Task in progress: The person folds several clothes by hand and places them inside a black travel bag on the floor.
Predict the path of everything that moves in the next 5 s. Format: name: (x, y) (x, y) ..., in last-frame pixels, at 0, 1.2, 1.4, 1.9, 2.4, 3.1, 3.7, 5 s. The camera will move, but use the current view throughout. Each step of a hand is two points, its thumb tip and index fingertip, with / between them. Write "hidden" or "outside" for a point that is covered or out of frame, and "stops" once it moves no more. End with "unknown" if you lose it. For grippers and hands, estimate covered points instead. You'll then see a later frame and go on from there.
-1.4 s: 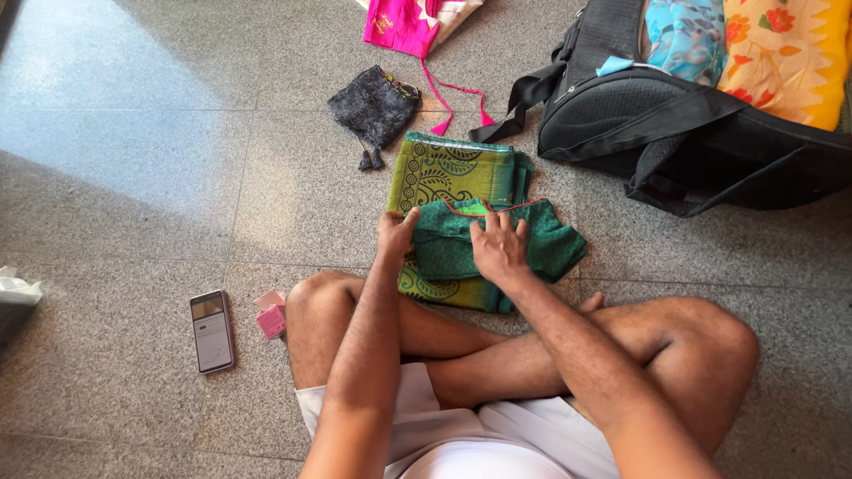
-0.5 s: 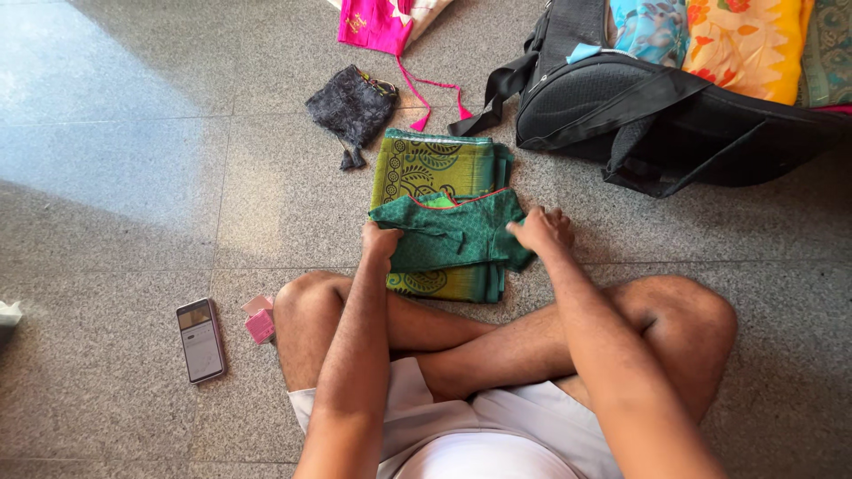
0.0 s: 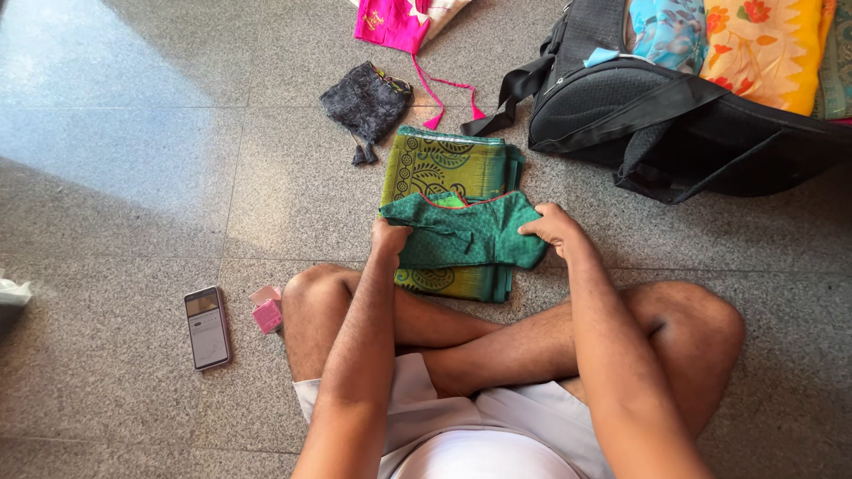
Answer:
teal green blouse with red trim: (462, 230) (493, 200) (536, 191) (559, 187) (553, 191) (494, 198) (449, 212) (460, 199)
green paisley-patterned saree: (449, 188) (449, 188) (449, 188) (451, 211) (447, 212) (385, 209) stops
left hand: (411, 228)/(404, 218) (495, 209)/(493, 199) (491, 226)/(480, 219) (479, 244)/(473, 244) (389, 200)/(387, 197) (442, 209)/(432, 200) (428, 200)/(461, 207) (437, 264)/(437, 256)
right hand: (521, 231)/(528, 216) (501, 201)/(500, 197) (544, 185)/(545, 173) (561, 178)/(566, 164) (556, 182)/(558, 170) (512, 195)/(510, 183) (484, 193)/(470, 187) (483, 156)/(477, 142)

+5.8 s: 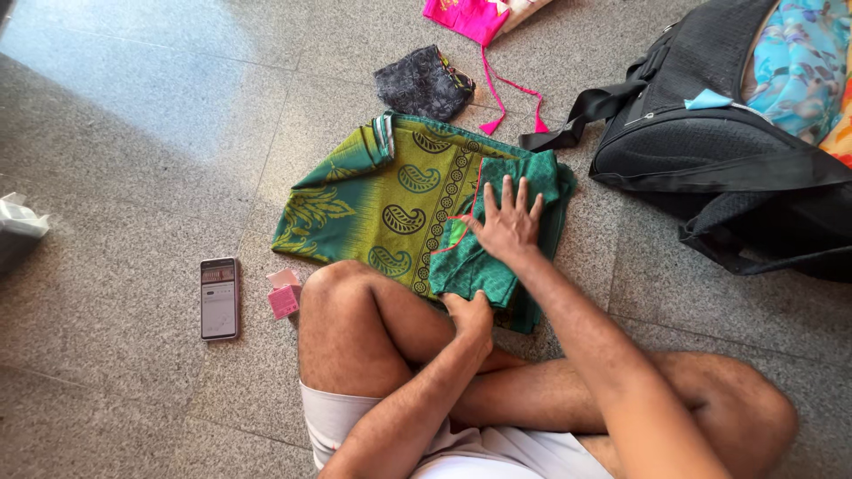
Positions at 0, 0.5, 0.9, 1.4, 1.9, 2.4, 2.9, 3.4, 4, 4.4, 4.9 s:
teal green blouse with red trim: (501, 233) (505, 251) (509, 242) (526, 247) (537, 239) (537, 239) (537, 239) (537, 239) (537, 239) (537, 239) hidden
green paisley-patterned saree: (414, 213) (414, 213) (414, 213) (448, 219) (459, 209) (469, 208) (465, 218) (472, 225) (521, 233) (497, 205) (508, 229)
left hand: (481, 291)/(451, 280) (469, 258)/(411, 228) (356, 209)/(310, 171) (351, 187)/(343, 184) (354, 212)/(331, 202) (389, 205)/(390, 204) (474, 262)/(466, 269) (470, 268)/(467, 264) (564, 304)/(561, 294) (460, 246)/(453, 238) (544, 301)/(542, 298)
right hand: (464, 217)/(488, 182) (462, 231)/(484, 195) (474, 229)/(494, 190) (498, 232)/(519, 195) (406, 202)/(412, 178) (408, 139)/(415, 133) (498, 175)/(510, 165) (504, 173)/(514, 151) (590, 197)/(600, 173) (514, 140)/(522, 109) (572, 205)/(581, 180)

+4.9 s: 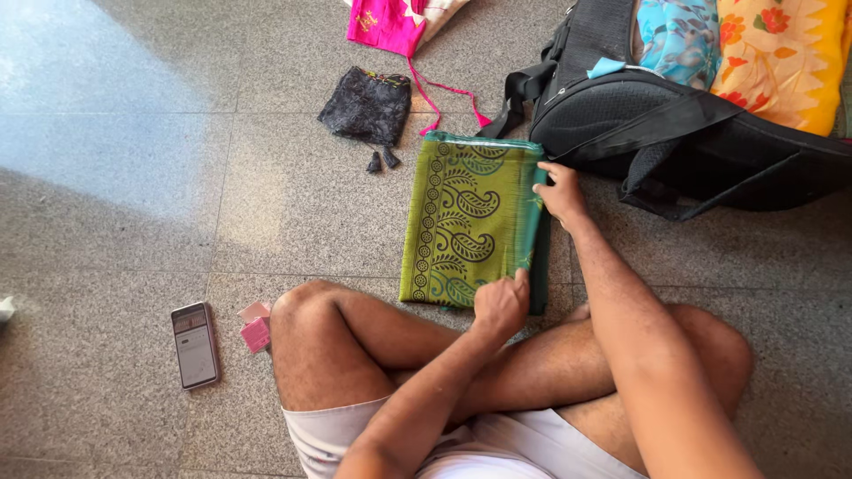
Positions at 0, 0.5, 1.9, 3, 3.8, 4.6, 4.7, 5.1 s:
green paisley-patterned saree: (475, 221) (473, 223) (490, 221) (468, 216) (477, 225) (477, 227) (478, 230) (487, 242)
left hand: (520, 285)/(517, 282) (528, 288)/(522, 291) (430, 266)/(417, 262) (479, 288)/(471, 286) (518, 301)/(498, 259) (526, 321)/(507, 269) (527, 322)/(507, 268) (523, 252)/(503, 214)
right hand: (531, 185)/(535, 160) (536, 187)/(540, 170) (423, 176)/(430, 180) (493, 186)/(493, 169) (445, 215)/(454, 182) (438, 174)/(455, 139) (439, 171)/(458, 142) (455, 179)/(468, 150)

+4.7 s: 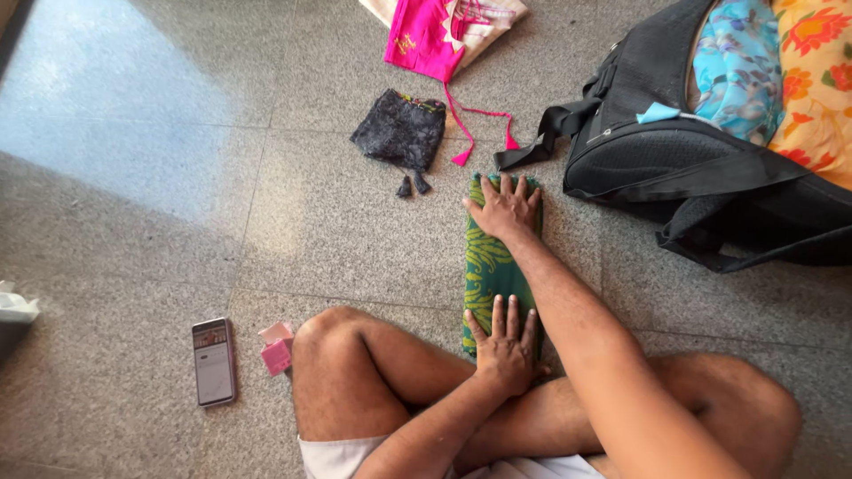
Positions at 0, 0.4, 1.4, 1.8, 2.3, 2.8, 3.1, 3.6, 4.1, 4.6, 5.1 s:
green paisley-patterned saree: (501, 266) (510, 279) (515, 285) (516, 279) stops
left hand: (550, 369)/(531, 310) (548, 294)/(529, 253) (543, 232)/(521, 209) (503, 184)/(496, 182) (495, 182)/(496, 180) (499, 182)/(498, 183) (497, 182)/(498, 183) (491, 184)/(493, 187) (528, 188)/(521, 166) (537, 208)/(536, 182) (555, 227)/(546, 192)
right hand: (465, 204)/(484, 176) (480, 213)/(494, 184) (505, 165)/(504, 166) (506, 163)/(506, 163) (509, 161)/(507, 160) (501, 164)/(501, 164) (497, 164)/(496, 166) (530, 148)/(528, 151) (546, 175)/(544, 172) (539, 186)/(549, 184) (542, 172)/(542, 176)

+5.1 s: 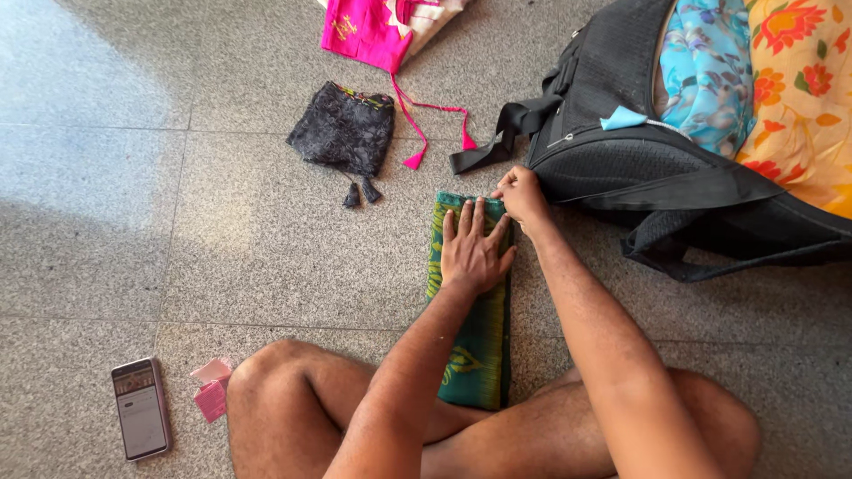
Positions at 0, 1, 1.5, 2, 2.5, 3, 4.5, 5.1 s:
left hand: (514, 251)/(505, 212) (510, 251)/(499, 215) (512, 247)/(486, 214) (461, 263)/(441, 231) (491, 363)/(441, 315) (516, 398)/(489, 338) (523, 404)/(493, 336) (523, 406)/(493, 339)
right hand: (501, 184)/(501, 188) (498, 186)/(498, 186) (508, 193)/(506, 191) (484, 235)/(518, 210) (467, 269)/(511, 238) (423, 298)/(430, 253) (447, 223)/(459, 219) (446, 217)/(452, 214)

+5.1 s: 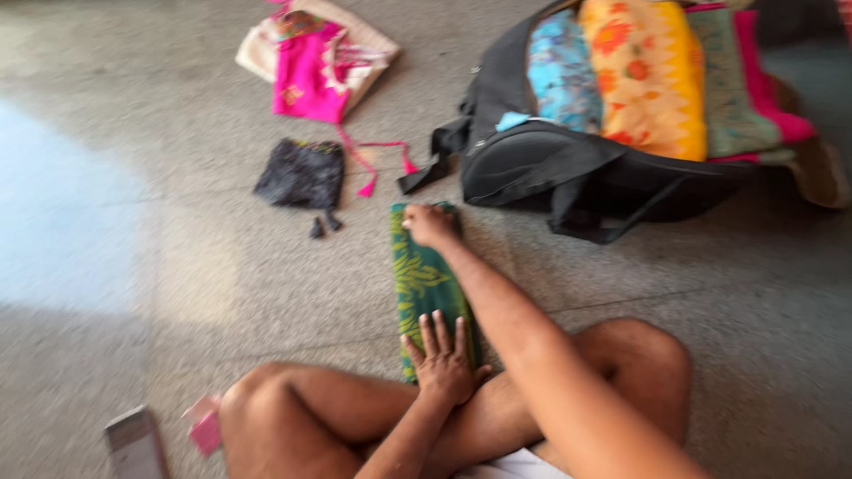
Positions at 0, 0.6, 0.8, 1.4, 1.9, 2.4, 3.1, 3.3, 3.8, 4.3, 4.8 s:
green paisley-patterned saree: (431, 290) (432, 287) (432, 287) (431, 288) (430, 282) (429, 283) (436, 275) (437, 274) (431, 277) (451, 320) (477, 334)
left hand: (491, 369)/(458, 317) (489, 372)/(460, 317) (489, 372)/(459, 317) (485, 373)/(457, 318) (485, 372)/(458, 316) (484, 372)/(459, 315) (426, 315)/(395, 296) (435, 316)/(397, 299) (426, 313)/(421, 295) (440, 335)/(434, 307) (473, 357)/(461, 317)
right hand: (404, 223)/(409, 220) (417, 219)/(422, 221) (417, 214)/(421, 215) (391, 248)/(408, 209) (396, 271)/(402, 231) (394, 249)/(412, 212) (433, 285)/(470, 251) (437, 288)/(473, 256) (441, 275)/(452, 268) (479, 249)/(444, 267) (487, 237)/(463, 251)

